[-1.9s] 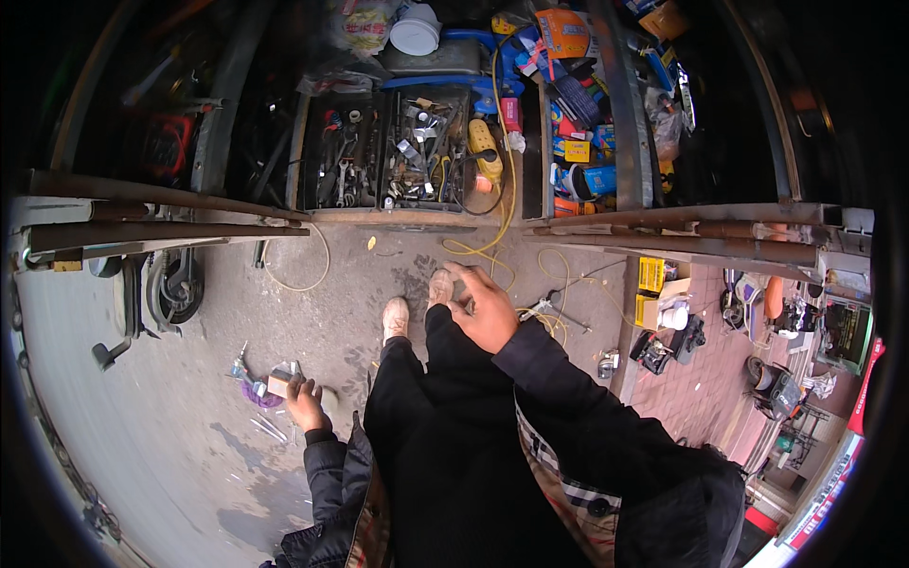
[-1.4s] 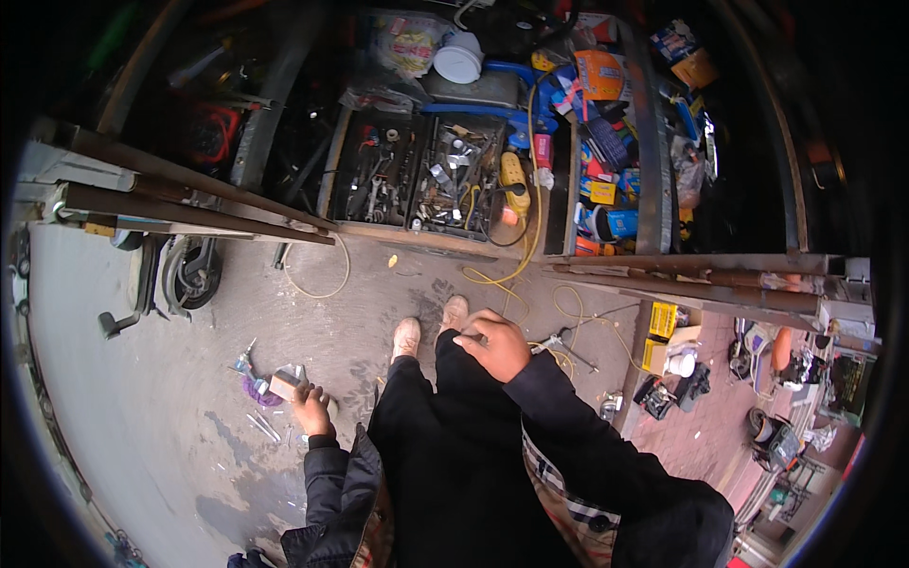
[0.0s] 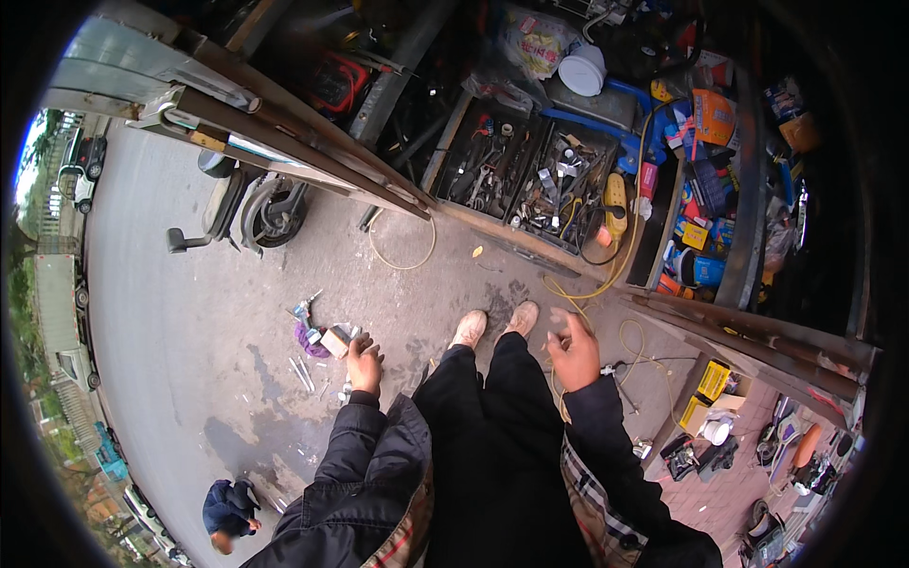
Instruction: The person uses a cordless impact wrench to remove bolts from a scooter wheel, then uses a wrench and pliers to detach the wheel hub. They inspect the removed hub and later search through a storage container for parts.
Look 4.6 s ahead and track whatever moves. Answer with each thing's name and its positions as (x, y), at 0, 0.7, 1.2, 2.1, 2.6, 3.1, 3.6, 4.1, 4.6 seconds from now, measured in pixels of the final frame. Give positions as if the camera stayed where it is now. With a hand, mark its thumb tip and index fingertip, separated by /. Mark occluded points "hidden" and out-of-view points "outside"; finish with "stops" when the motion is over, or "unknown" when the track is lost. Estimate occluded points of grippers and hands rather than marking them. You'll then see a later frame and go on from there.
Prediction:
left hand: (373, 348)/(367, 333) (372, 333)/(371, 316) (405, 320)/(411, 301) (565, 360)/(573, 345) (628, 391)/(634, 377) (642, 423)/(647, 409) (666, 441)/(665, 427) (625, 464)/(620, 452) (657, 477)/(653, 466)
right hand: (550, 338)/(557, 317) (525, 393)/(538, 375) (543, 447)/(559, 436) (586, 514)/(605, 510) (611, 526)/(625, 523) (650, 531)/(660, 528) (693, 513)/(695, 512) (726, 477)/(736, 464) (744, 451)/(746, 447)

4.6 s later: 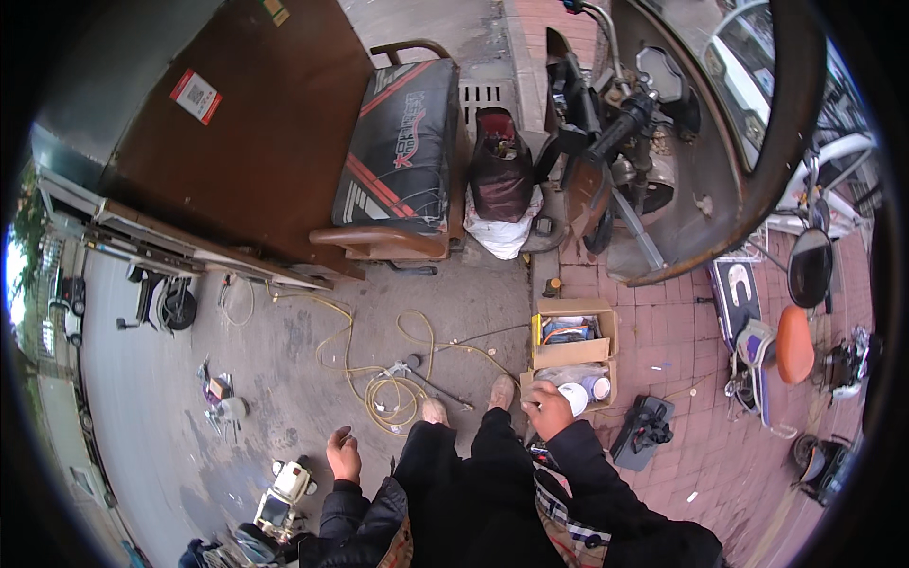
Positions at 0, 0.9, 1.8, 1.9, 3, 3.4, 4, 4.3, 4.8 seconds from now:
left hand: (350, 442)/(348, 430) (331, 474)/(323, 466) (367, 440)/(378, 443) (378, 451)/(388, 455) (398, 483)/(404, 477) (414, 464)/(413, 453) (397, 435)/(397, 428) (421, 471)/(420, 463) (421, 485)/(420, 477)
right hand: (525, 406)/(528, 400) (379, 414)/(358, 395) (358, 391)/(345, 379) (366, 387)/(346, 373) (366, 423)/(349, 404) (346, 435)/(329, 417) (345, 430)/(328, 412) stops

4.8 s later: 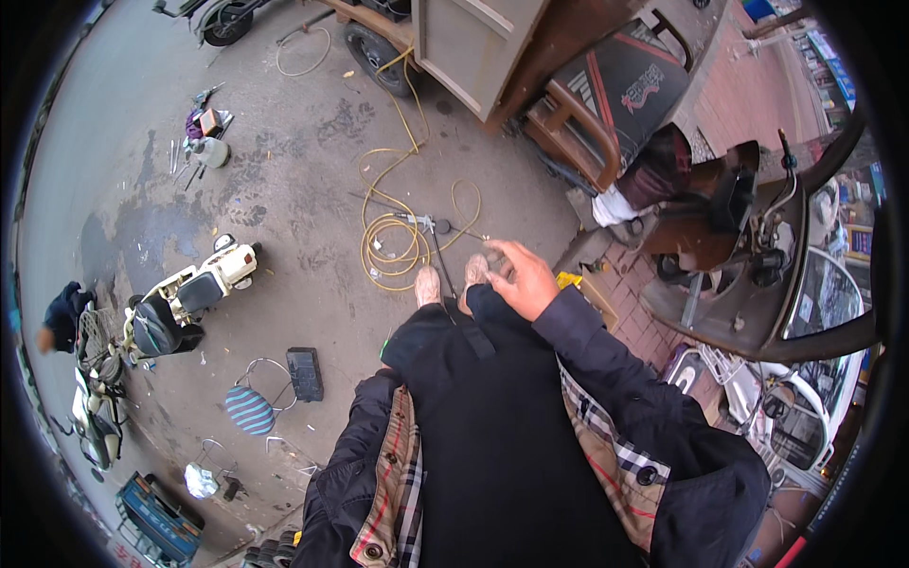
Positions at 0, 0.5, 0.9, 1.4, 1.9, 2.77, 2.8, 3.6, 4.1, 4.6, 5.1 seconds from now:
bunch of keys: hidden (395, 391) (344, 240) (456, 220) (437, 264) (435, 245) (434, 245) (468, 268) (478, 262) (465, 230) (482, 223)
left hand: (416, 355)/(418, 345) (384, 387)/(388, 377) (337, 265)/(330, 256) (408, 269)/(407, 254) (405, 259)/(435, 253) (445, 267)/(434, 250) (442, 265)/(431, 249) (470, 285)/(464, 275) (473, 274)/(476, 270) (457, 234)/(470, 238) (475, 225)/(481, 242)
right hand: (493, 277)/(491, 247) (512, 273)/(513, 243) (454, 275)/(446, 261) (458, 239)/(438, 226) (438, 288)/(424, 270) (445, 246)/(436, 242) (447, 244)/(437, 242) (463, 257)/(466, 257) (479, 243)/(482, 244) (469, 235)/(450, 233) (512, 223)/(493, 219)

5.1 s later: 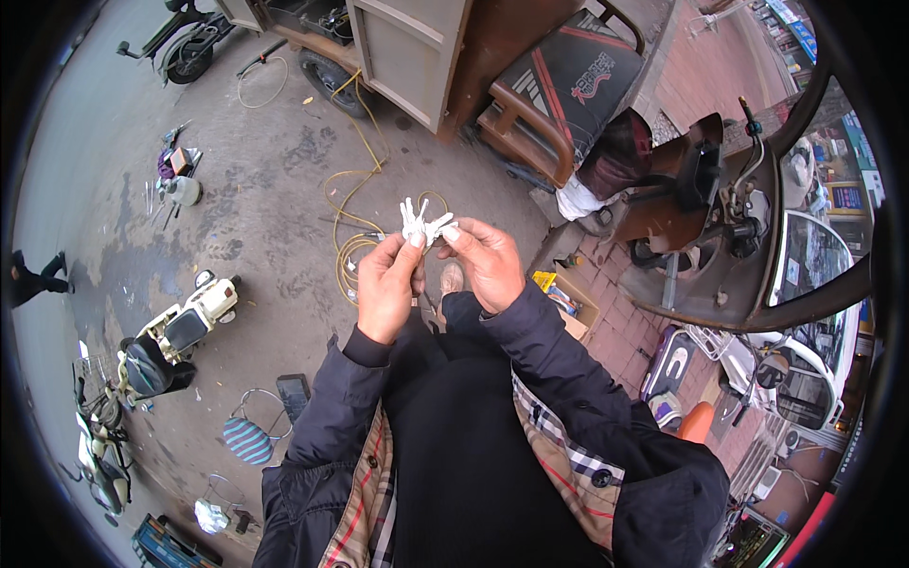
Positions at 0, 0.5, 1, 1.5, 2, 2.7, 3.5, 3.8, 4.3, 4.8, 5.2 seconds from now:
bunch of keys: (423, 234) (471, 255) (527, 227) (519, 217) (515, 212) (533, 206) (459, 177) (467, 162) (480, 143) (483, 131) (506, 131)
left hand: (416, 237)/(425, 253) (470, 227)/(496, 245) (518, 206)/(539, 218) (499, 199)/(518, 192) (497, 191)/(507, 191) (539, 212)/(535, 214) (458, 178)/(463, 182) (469, 163)/(472, 167) (481, 147)/(483, 150) (484, 133)/(484, 133) (496, 124)/(484, 113)
right hand: (453, 230)/(435, 228) (503, 216)/(491, 228) (553, 195)/(539, 205) (525, 224)/(525, 207) (527, 209)/(526, 204) (546, 201)/(545, 205) (480, 204)/(478, 206) (484, 194)/(483, 194) (502, 166)/(498, 166) (491, 129)/(484, 127) (517, 124)/(513, 118)

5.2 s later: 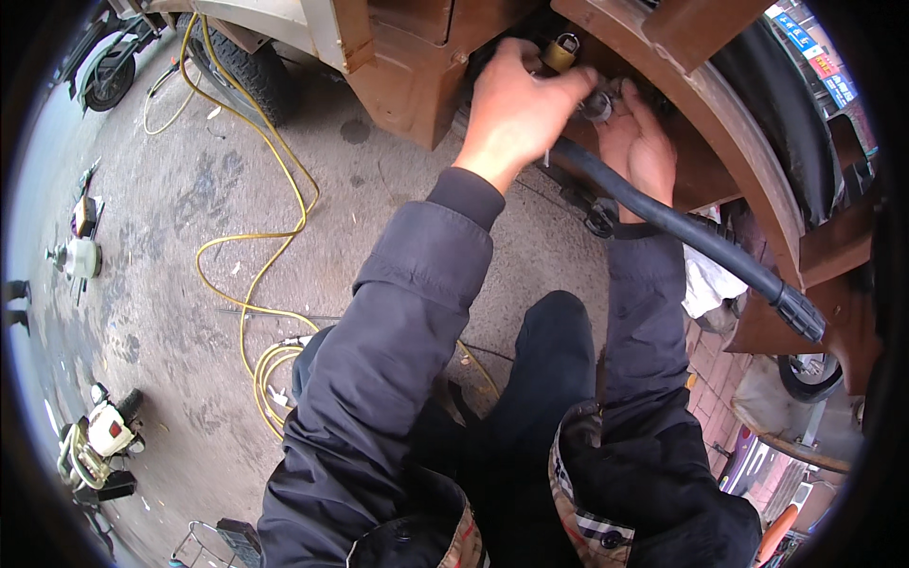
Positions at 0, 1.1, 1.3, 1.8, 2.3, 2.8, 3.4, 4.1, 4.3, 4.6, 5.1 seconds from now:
bunch of keys: (595, 105) (598, 134) (595, 123) (593, 118) (588, 114) (620, 170) (624, 150) (598, 121) (610, 112) (614, 117) (618, 157)
brass padlock: (561, 54) (572, 49) (572, 47) (572, 49) (570, 51) (556, 59) (548, 61) (538, 64) (557, 42) (555, 65) (551, 102)
left hand: (582, 74)/(532, 52) (576, 39)/(564, 44) (574, 40)/(567, 41) (572, 44)/(560, 44) (577, 47)/(570, 55) (578, 66)/(572, 68) (577, 75)/(584, 55) (546, 58)/(556, 56) (570, 52)/(585, 30) (586, 44)/(599, 29) (559, 106)/(549, 86)
right hand: (630, 85)/(614, 70) (605, 104)/(606, 86) (604, 93)/(607, 78) (597, 88)/(597, 76) (597, 74)/(597, 67) (628, 157)/(625, 164) (632, 126)/(625, 132) (588, 72)/(579, 78) (601, 61)/(592, 69) (607, 63)/(595, 69) (615, 127)/(601, 122)

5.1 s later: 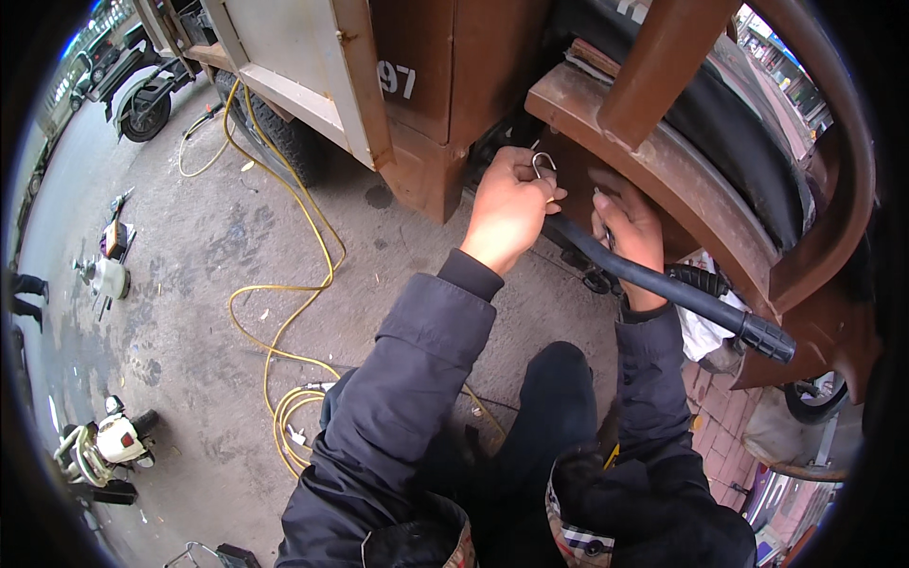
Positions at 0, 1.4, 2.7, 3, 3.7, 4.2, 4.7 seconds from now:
bunch of keys: (604, 220) (553, 336) hidden hidden hidden hidden hidden
brass padlock: (544, 176) (483, 213) hidden hidden hidden hidden hidden
black hinged bench seat with brown armrests: (717, 135) (717, 135) (772, 80) (790, 188) (777, 254) stops
worn cardboard box of parts: hidden hidden hidden (708, 132) (708, 132) (708, 132) (676, 176)
left hand: (549, 180)/(542, 162) (499, 246)/(466, 231) outside outside outside (134, 487)/(159, 486) (636, 199)/(607, 221)
right hand: (599, 194)/(589, 190) (550, 324)/(539, 312) unknown

